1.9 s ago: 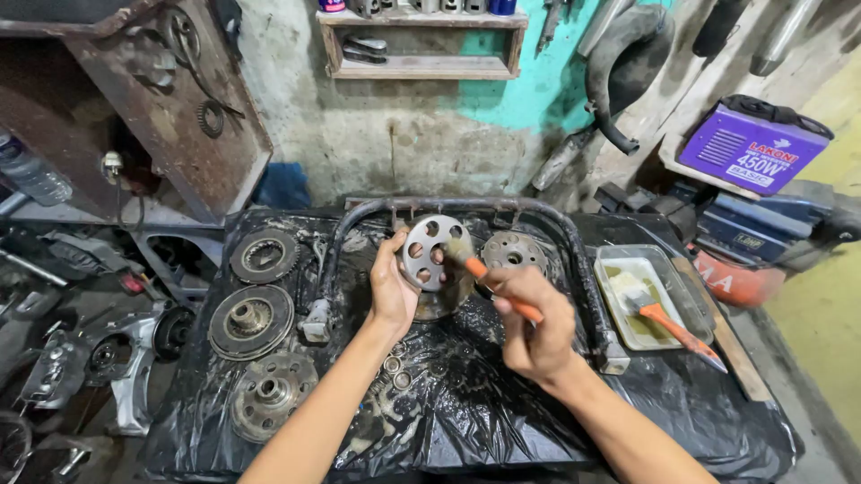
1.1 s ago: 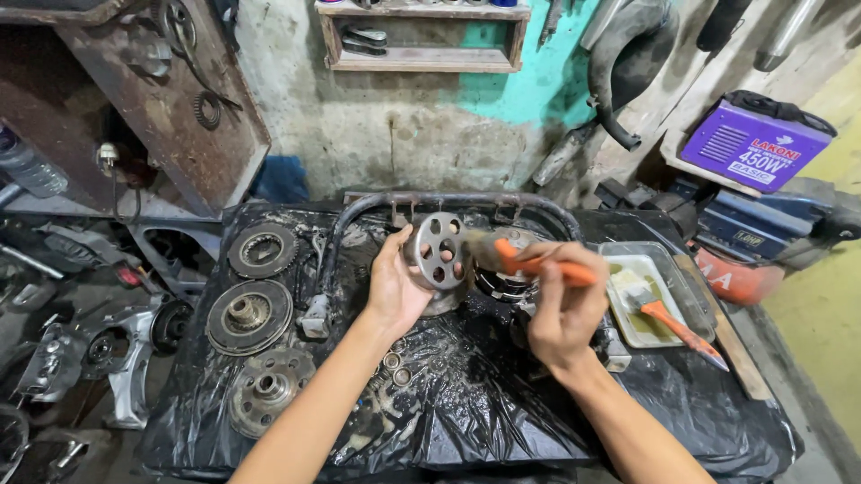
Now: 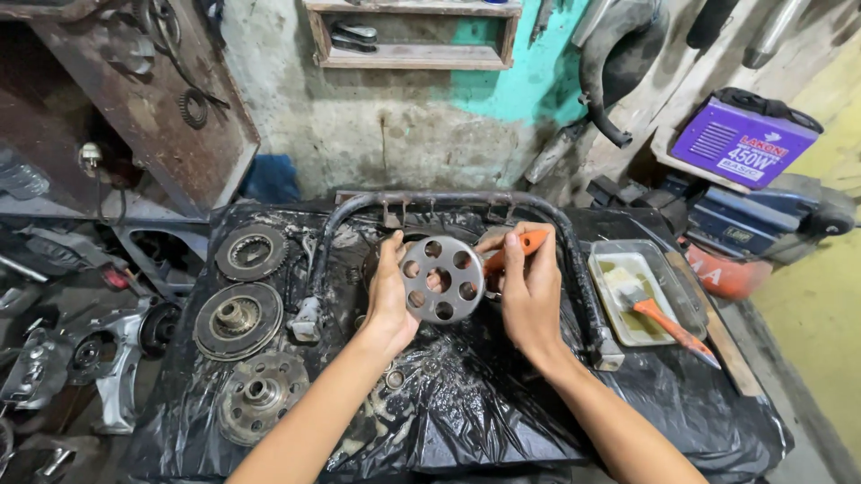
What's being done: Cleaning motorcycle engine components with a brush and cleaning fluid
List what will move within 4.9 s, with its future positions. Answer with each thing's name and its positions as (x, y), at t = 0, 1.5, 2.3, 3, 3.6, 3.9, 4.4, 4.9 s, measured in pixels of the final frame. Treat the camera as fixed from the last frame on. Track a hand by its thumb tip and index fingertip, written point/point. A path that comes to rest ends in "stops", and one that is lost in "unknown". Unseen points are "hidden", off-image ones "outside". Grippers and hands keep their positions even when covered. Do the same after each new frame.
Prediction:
round silver metal drum with holes: (441, 280) (456, 263) (440, 270) stops
orange-handled paintbrush: (511, 251) (582, 224) (532, 287) (517, 299) (526, 314) (560, 309) (481, 326) (512, 284)
left hand: (401, 230)/(420, 247) (414, 239)/(470, 219) (406, 238)/(465, 228) (413, 248)/(436, 256) (400, 246)/(441, 249) (401, 243)/(460, 221) (401, 248)/(449, 252) (407, 246)/(438, 258)
right hand: (514, 236)/(510, 238) (602, 218)/(627, 211) (561, 292)/(564, 289) (541, 307)/(545, 306) (560, 325)/(565, 324) (590, 319)/(596, 321) (494, 357)/(488, 355) (522, 308)/(518, 308)

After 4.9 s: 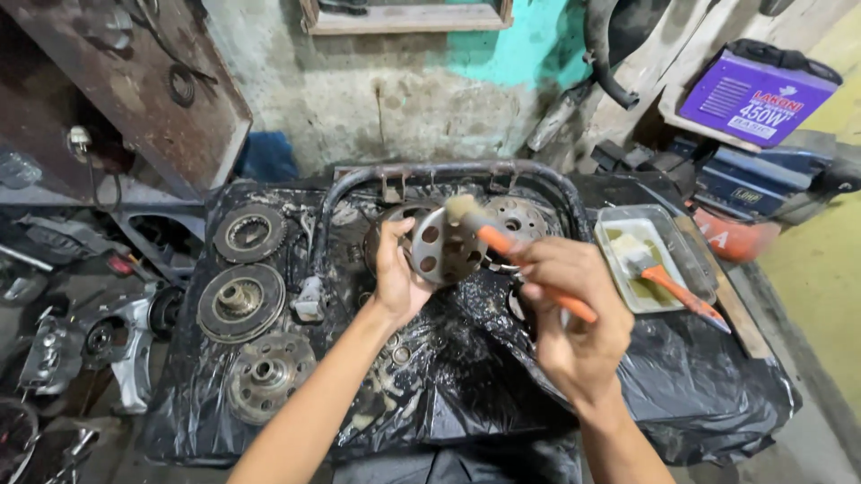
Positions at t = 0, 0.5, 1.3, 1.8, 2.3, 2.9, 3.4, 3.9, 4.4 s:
orange-handled paintbrush: (519, 255) (473, 296) (538, 267) (486, 311) (536, 295) (520, 305) (543, 277) (564, 269) (535, 274)
left hand: (408, 221)/(440, 231) (403, 224)/(424, 235) (407, 219)/(467, 204) (395, 219)/(423, 236) (400, 220)/(455, 218) (403, 223)/(440, 233) (414, 224)/(469, 206) (412, 222)/(471, 205) (401, 223)/(423, 231)
right hand: (530, 280)/(525, 281) (498, 319)/(477, 324) (550, 290)/(545, 294) (505, 341)/(497, 337) (564, 307)/(557, 305) (545, 331)/(535, 328) (573, 279)/(573, 279) (594, 261)/(597, 263) (570, 273)/(575, 273)

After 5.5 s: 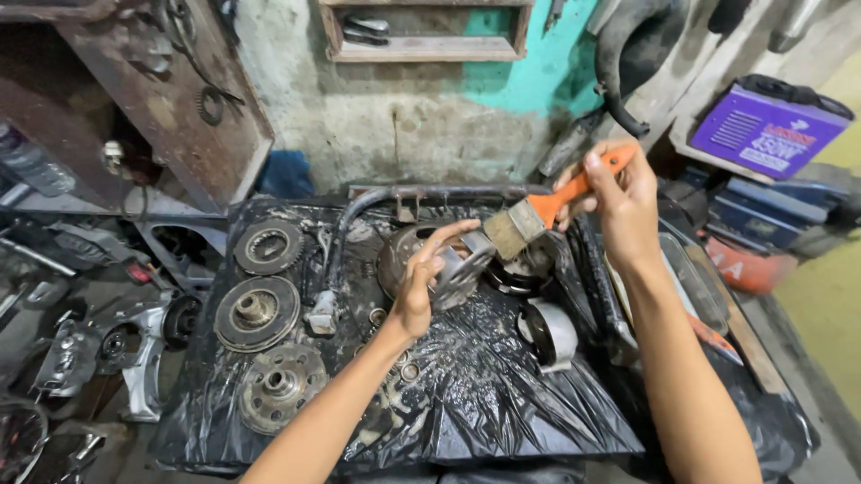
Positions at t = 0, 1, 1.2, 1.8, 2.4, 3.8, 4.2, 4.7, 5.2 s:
round silver metal drum with holes: (460, 268) (460, 269) (462, 268) (469, 276) (459, 270) (446, 254) stops
orange-handled paintbrush: (558, 199) (548, 216) (550, 215) (552, 203) (550, 204) (505, 243) (500, 246) (533, 246) (520, 296)
left hand: (446, 268)/(482, 223) (440, 265)/(466, 213) (439, 262)/(465, 208) (444, 262)/(467, 221) (433, 253)/(460, 204) (413, 216)/(449, 213) (412, 233)/(450, 207) (409, 234)/(451, 206) (409, 232)/(461, 213)
right hand: (591, 154)/(591, 157) (590, 183)/(585, 185) (593, 181)/(588, 185) (597, 180)/(593, 178) (605, 176)/(591, 180) (550, 200)/(537, 205) (540, 210)/(531, 211) (565, 230)/(564, 226) (555, 301)/(540, 295)

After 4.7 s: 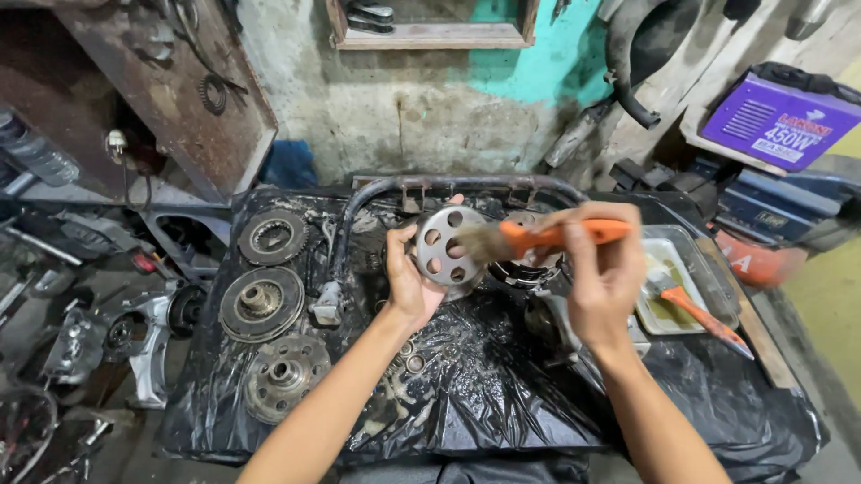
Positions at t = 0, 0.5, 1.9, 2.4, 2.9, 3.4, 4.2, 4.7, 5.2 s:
orange-handled paintbrush: (541, 238) (527, 289) (525, 285) (494, 306) (516, 292) (493, 316) (509, 314) (532, 322) (505, 327)
left hand: (413, 225)/(455, 197) (413, 223)/(466, 204) (417, 224)/(469, 202) (407, 225)/(432, 257) (424, 229)/(464, 214) (418, 229)/(457, 231) (417, 229)/(447, 237) (418, 227)/(468, 218) (416, 226)/(469, 205)
right hand: (574, 222)/(573, 218) (563, 294)/(548, 288) (547, 316)/(524, 314) (511, 340)/(497, 341) (534, 329)/(514, 329) (524, 350)/(500, 355) (531, 347)/(515, 350) (558, 354)/(541, 350) (524, 367)/(510, 358)

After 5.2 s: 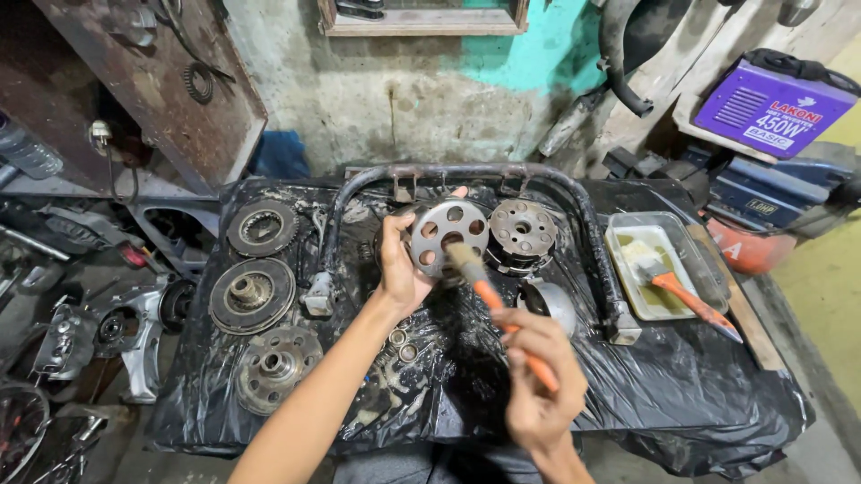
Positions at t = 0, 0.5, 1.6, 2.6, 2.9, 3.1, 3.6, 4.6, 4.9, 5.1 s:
orange-handled paintbrush: (500, 312) (543, 286) (497, 284) (549, 272) (529, 285) (531, 285) (506, 294) (526, 270) (553, 255) (516, 265)
left hand: (409, 213)/(463, 191) (412, 213)/(465, 190) (408, 214)/(434, 230) (411, 212)/(465, 190) (405, 212)/(441, 226) (402, 214)/(448, 225) (399, 215)/(436, 235) (407, 212)/(462, 196) (409, 212)/(461, 188) (410, 210)/(464, 188)
right hand: (519, 352)/(505, 343) (562, 314)/(554, 306) (515, 311)/(501, 308) (576, 291)/(566, 287) (562, 292)/(551, 287) (560, 298)/(549, 290) (537, 303)/(528, 294) (560, 282)/(553, 274) (586, 266)/(580, 263) (546, 270)/(540, 266)

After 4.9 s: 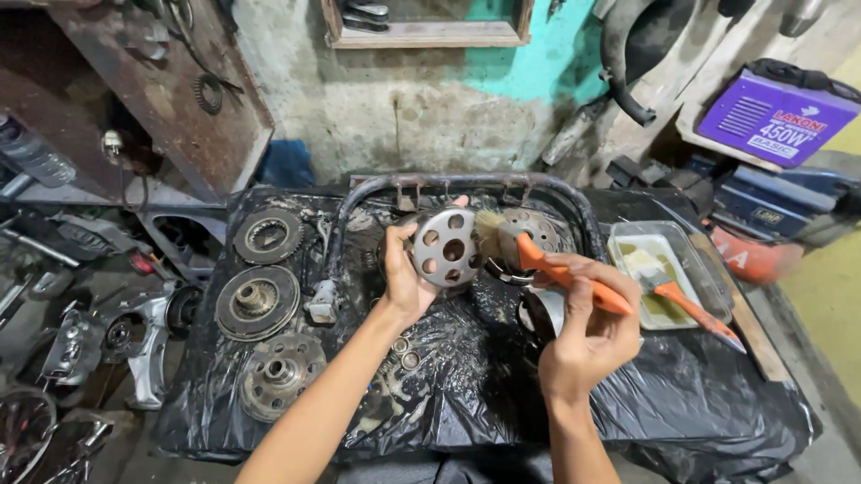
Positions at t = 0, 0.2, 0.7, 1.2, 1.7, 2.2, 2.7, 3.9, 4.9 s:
round silver metal drum with holes: (449, 247) (453, 249) (450, 248) (458, 262) (471, 283) (484, 287) (480, 286) (480, 356) (470, 350)
orange-handled paintbrush: (552, 266) (515, 277) (535, 254) (596, 277) (613, 274) (619, 257) (635, 266) (616, 347) (489, 337)
left hand: (411, 223)/(463, 200) (413, 221)/(466, 199) (409, 222)/(461, 201) (440, 251)/(475, 203) (459, 289)/(497, 218) (455, 297)/(494, 225) (454, 291)/(499, 220) (499, 384)/(494, 287) (470, 395)/(431, 285)
right hand: (585, 277)/(579, 275) (545, 281)/(539, 277) (567, 260)/(559, 252) (660, 278)/(650, 275) (687, 251)/(669, 254) (672, 233)/(665, 237) (711, 248)/(698, 252) (670, 345)/(661, 342) (479, 335)/(472, 336)

